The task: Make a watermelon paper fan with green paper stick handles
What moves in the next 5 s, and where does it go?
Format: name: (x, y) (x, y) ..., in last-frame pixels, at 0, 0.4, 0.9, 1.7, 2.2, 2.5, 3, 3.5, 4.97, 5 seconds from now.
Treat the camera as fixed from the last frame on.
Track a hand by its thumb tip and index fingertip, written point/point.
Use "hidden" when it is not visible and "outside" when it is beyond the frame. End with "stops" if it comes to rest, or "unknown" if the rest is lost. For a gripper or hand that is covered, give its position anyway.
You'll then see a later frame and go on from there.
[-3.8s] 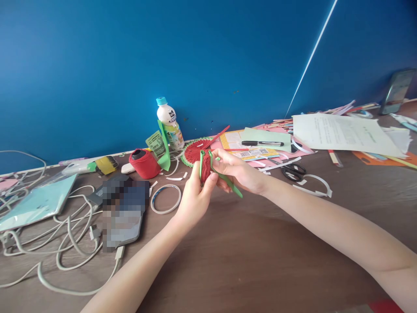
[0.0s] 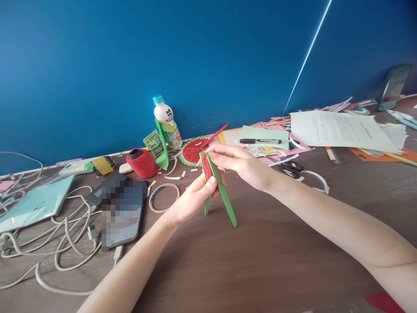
watermelon paper fan with green handles: (208, 169) (209, 170) (213, 172) (214, 174) (208, 170) (209, 175) (209, 179) (206, 176) stops
left hand: (216, 177)/(222, 188) (217, 179)/(222, 188) (231, 186)/(229, 197) (231, 182)/(224, 194) (210, 166)/(209, 178) (209, 171)/(210, 181) (221, 182)/(218, 178) (211, 179)/(208, 181) (211, 174)/(209, 177) (211, 174)/(208, 176)
right hand: (208, 155)/(204, 168) (207, 155)/(210, 169) (210, 152)/(212, 167) (208, 157)/(202, 175) (211, 154)/(203, 153) (216, 155)/(215, 154) (213, 166)/(216, 166) (215, 168)/(224, 167) (209, 160)/(214, 167) (208, 161)/(213, 168)

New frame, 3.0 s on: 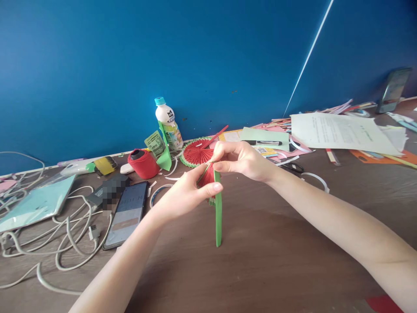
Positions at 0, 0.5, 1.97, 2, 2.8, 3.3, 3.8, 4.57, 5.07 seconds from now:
watermelon paper fan with green handles: (210, 180) (208, 177) (206, 176) (206, 176) (206, 177) (206, 180) (201, 178) stops
left hand: (223, 183)/(219, 179) (213, 180)/(209, 181) (213, 175)/(210, 178) (212, 175)/(210, 177) (215, 176)/(205, 186) (217, 178)/(206, 192) (209, 175)/(216, 176) (206, 175)/(217, 180) (200, 172)/(201, 187)
right hand: (215, 167)/(218, 167) (218, 169)/(226, 168) (211, 161)/(216, 168) (210, 162)/(215, 169) (211, 165)/(213, 169) (213, 171)/(213, 175) (214, 176)/(203, 174) (209, 182)/(201, 182) (211, 175)/(196, 174)

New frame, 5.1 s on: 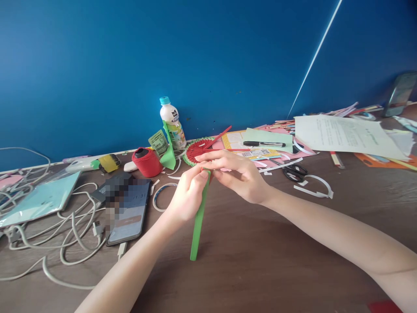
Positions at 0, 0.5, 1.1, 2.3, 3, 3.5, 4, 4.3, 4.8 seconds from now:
watermelon paper fan with green handles: (204, 177) (197, 165) (212, 160) (232, 183) (233, 217) (230, 209) (231, 221) (233, 223) (233, 194)
left hand: (205, 170)/(206, 186) (184, 152)/(192, 160) (198, 176)/(198, 152) (184, 167)/(194, 170) (198, 173)/(208, 179) (194, 169)/(202, 175) (201, 172)/(214, 169) (203, 173)/(218, 169) (192, 164)/(205, 156)
right hand: (216, 174)/(202, 172) (208, 182)/(203, 163) (246, 136)/(237, 140) (245, 138)/(236, 147) (227, 167)/(212, 159) (231, 159)/(220, 157) (224, 166)/(201, 151) (222, 170)/(199, 152) (235, 166)/(228, 161)

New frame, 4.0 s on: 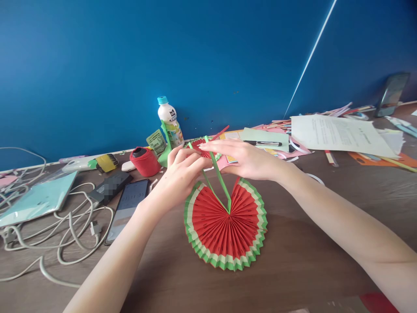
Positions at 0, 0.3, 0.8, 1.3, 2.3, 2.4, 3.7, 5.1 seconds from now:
watermelon paper fan with green handles: (227, 218) (229, 220) (229, 193) (224, 173) (210, 186) (211, 186) (210, 197) (212, 212)
left hand: (198, 171)/(211, 168) (201, 173)/(215, 168) (189, 163)/(203, 155) (184, 165)/(197, 162) (217, 169)/(208, 171) (217, 170)/(208, 169) (207, 172)/(205, 173) (210, 174)/(204, 188)
right hand: (221, 165)/(198, 151) (219, 169)/(196, 151) (232, 165)/(225, 160) (232, 151)/(225, 147) (219, 167)/(208, 158) (219, 166)/(208, 157) (214, 164)/(212, 163) (217, 150)/(220, 155)

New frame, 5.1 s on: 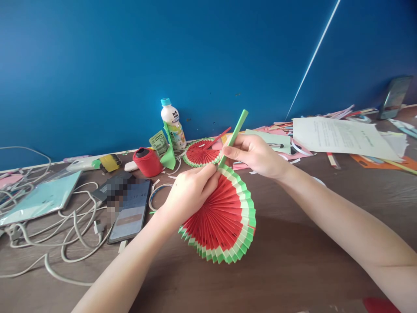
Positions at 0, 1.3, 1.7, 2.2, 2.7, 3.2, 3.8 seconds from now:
watermelon paper fan with green handles: (215, 211) (213, 145) (201, 139) (196, 132) (199, 134) (204, 134) (199, 136)
left hand: (214, 173)/(208, 187) (194, 168)/(195, 175) (200, 162)/(200, 168) (201, 163)/(199, 163) (204, 166)/(203, 163) (213, 172)/(213, 166) (214, 170)/(218, 178)
right hand: (221, 150)/(223, 155) (223, 160)/(207, 161) (214, 177)/(200, 171) (216, 173)/(198, 168) (219, 159)/(218, 159) (217, 154)/(214, 154) (216, 161)/(218, 160)

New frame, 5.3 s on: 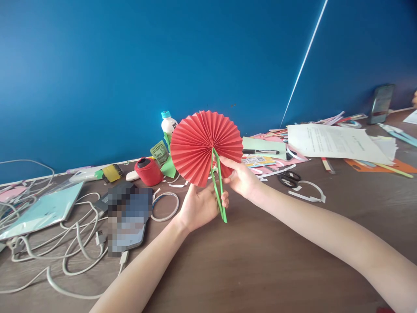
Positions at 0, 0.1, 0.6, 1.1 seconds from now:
watermelon paper fan with green handles: (208, 147) (207, 149) (204, 149) (188, 144)
left hand: (208, 177)/(225, 182) (212, 179)/(227, 186) (213, 182)/(217, 195) (203, 171)/(213, 179)
right hand: (220, 157)/(216, 161) (218, 159)/(217, 160) (219, 159)/(217, 155) (213, 173)/(212, 166)

